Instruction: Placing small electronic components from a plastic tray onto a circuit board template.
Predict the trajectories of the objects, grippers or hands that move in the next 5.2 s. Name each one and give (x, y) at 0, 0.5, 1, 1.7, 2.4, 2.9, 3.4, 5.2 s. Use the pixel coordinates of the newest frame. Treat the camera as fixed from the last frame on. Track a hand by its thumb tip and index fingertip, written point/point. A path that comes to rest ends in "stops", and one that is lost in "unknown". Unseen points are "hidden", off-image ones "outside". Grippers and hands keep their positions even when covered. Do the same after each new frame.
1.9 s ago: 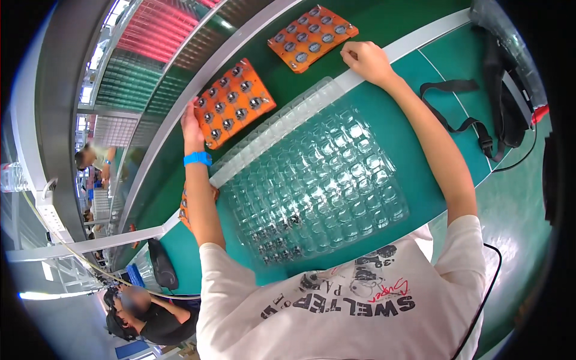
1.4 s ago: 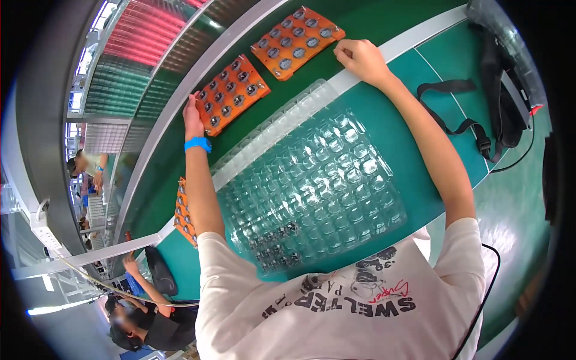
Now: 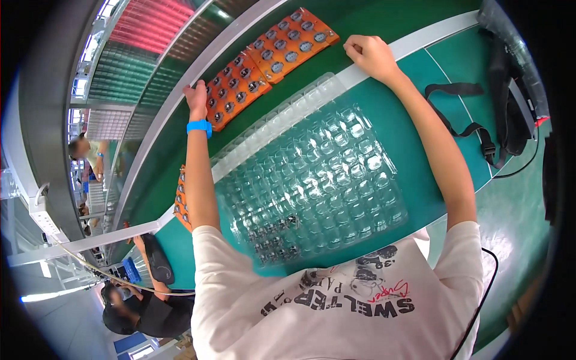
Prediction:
orange template board: (234, 88) (231, 90) (172, 166) stops
orange template board: (183, 198) (183, 198) (183, 198) (193, 198) (234, 170) (254, 160) stops
left hand: (200, 79)/(187, 84) (206, 82)/(188, 89) (173, 134)/(176, 140) (172, 155)/(178, 167) (229, 95)/(229, 110) (248, 103)/(248, 110) (294, 221)/(288, 218) (246, 236)/(244, 230)
right hand: (347, 47)/(348, 49) (352, 48)/(354, 49) (348, 43)/(348, 42) (358, 44)/(359, 46) (360, 38)/(359, 35) (348, 41)/(346, 37) (353, 38)/(352, 35) (350, 45)/(352, 48)

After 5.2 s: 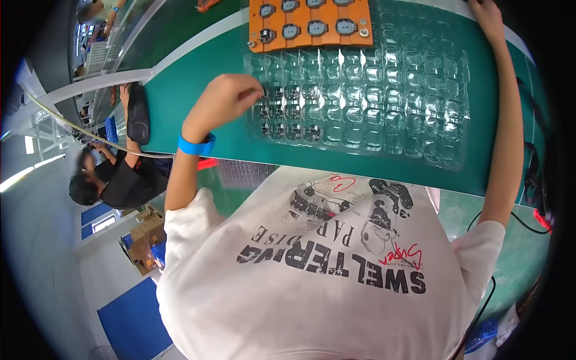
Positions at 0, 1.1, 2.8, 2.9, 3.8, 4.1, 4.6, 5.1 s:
small black electronic component: (264, 93) (267, 6) stops
small black electronic component: (264, 112) (264, 112) (264, 112) (264, 112) (264, 112) (261, 105) (250, 44) (305, 29)
left hand: (257, 97)/(258, 90) outside outside unknown

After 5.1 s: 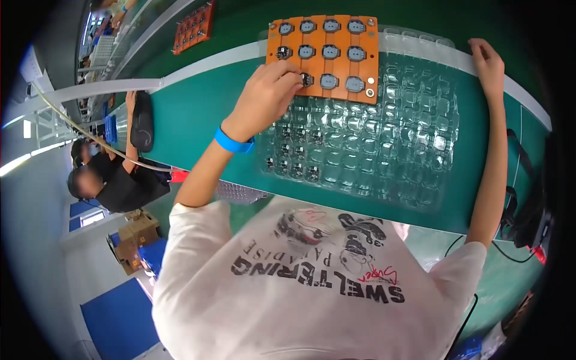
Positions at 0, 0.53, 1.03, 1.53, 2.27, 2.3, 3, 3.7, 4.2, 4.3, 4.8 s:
small black electronic component: (307, 80) (295, 75) stops
small black electronic component: (270, 164) (270, 164) (253, 99) (277, 25) stops
small black electronic component: (286, 131) (286, 131) (286, 131) (286, 131) (286, 131) (286, 131) (286, 131) (288, 23) (297, 22) stops
left hand: (297, 87)/(298, 84) (253, 132)/(256, 125) (252, 102)/(250, 96) (273, 24)/(273, 20) (259, 27)/(258, 21) (254, 24)/(253, 18) (273, 116)/(271, 111) (284, 28)/(281, 25) (289, 23)/(290, 22) (290, 23)/(291, 22) (280, 93)/(281, 86)
right hand: (471, 42)/(470, 38) (457, 23)/(457, 21) (457, 31)/(457, 29) (461, 34)/(460, 33) (461, 31)/(461, 30) (463, 32)/(463, 31) (477, 32)/(475, 30) (472, 29)/(473, 17) (471, 35)/(469, 30) (473, 32)/(468, 25) (472, 31)/(469, 20)

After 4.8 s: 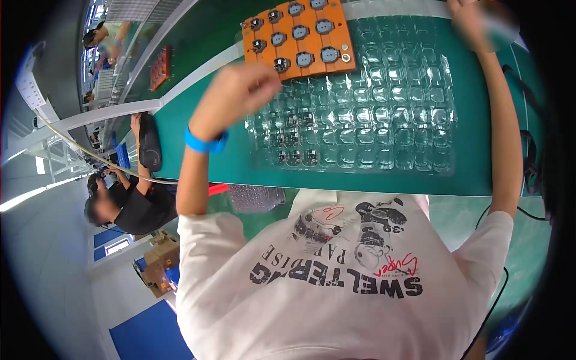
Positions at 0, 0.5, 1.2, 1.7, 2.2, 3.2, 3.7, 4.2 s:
small black electronic component: (293, 121) (273, 33) (278, 41) (280, 38) (275, 40) (280, 38) stops
small black electronic component: (308, 120) (308, 120) (308, 120) (308, 120) (308, 120) (302, 61) stops
left hand: (271, 90)/(272, 83) (272, 38)/(265, 38) (266, 46)/(269, 42) (268, 39)/(269, 39) (271, 40)/(269, 40) (294, 67)/(293, 63) (295, 64)/(296, 61) (270, 152)/(269, 144)

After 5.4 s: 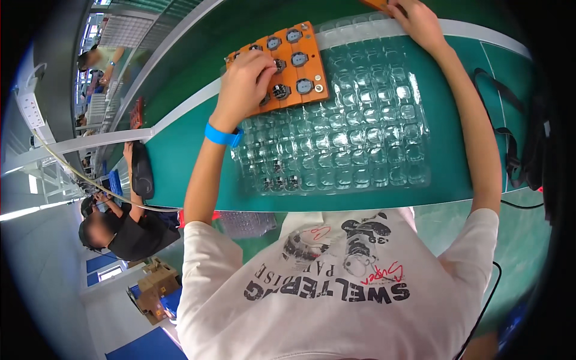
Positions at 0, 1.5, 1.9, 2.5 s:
orange template board: (378, 4) hidden hidden (420, 14)
small black electronic component: (267, 184) (270, 183) (267, 132) (314, 84)
left hand: (272, 69)/(271, 67) (268, 197)/(267, 190) (270, 143)/(265, 141) (311, 88)/(305, 87)

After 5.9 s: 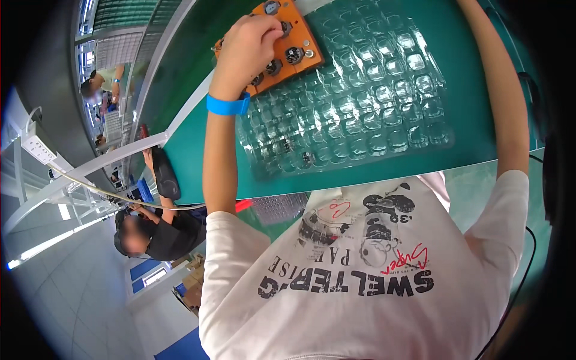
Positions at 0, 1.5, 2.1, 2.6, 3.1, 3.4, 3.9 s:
small black electronic component: (307, 159) (283, 115) (252, 20) (248, 22) (248, 22) hidden hidden
small black electronic component: (286, 146) (286, 146) (286, 146) (286, 146) (279, 133) (262, 9) outside
left hand: (276, 30)/(277, 29) (266, 122)/(267, 118) (248, 25)/(247, 22) (249, 44)/(241, 39) (279, 140)/(274, 136) (253, 16)/(254, 11) outside

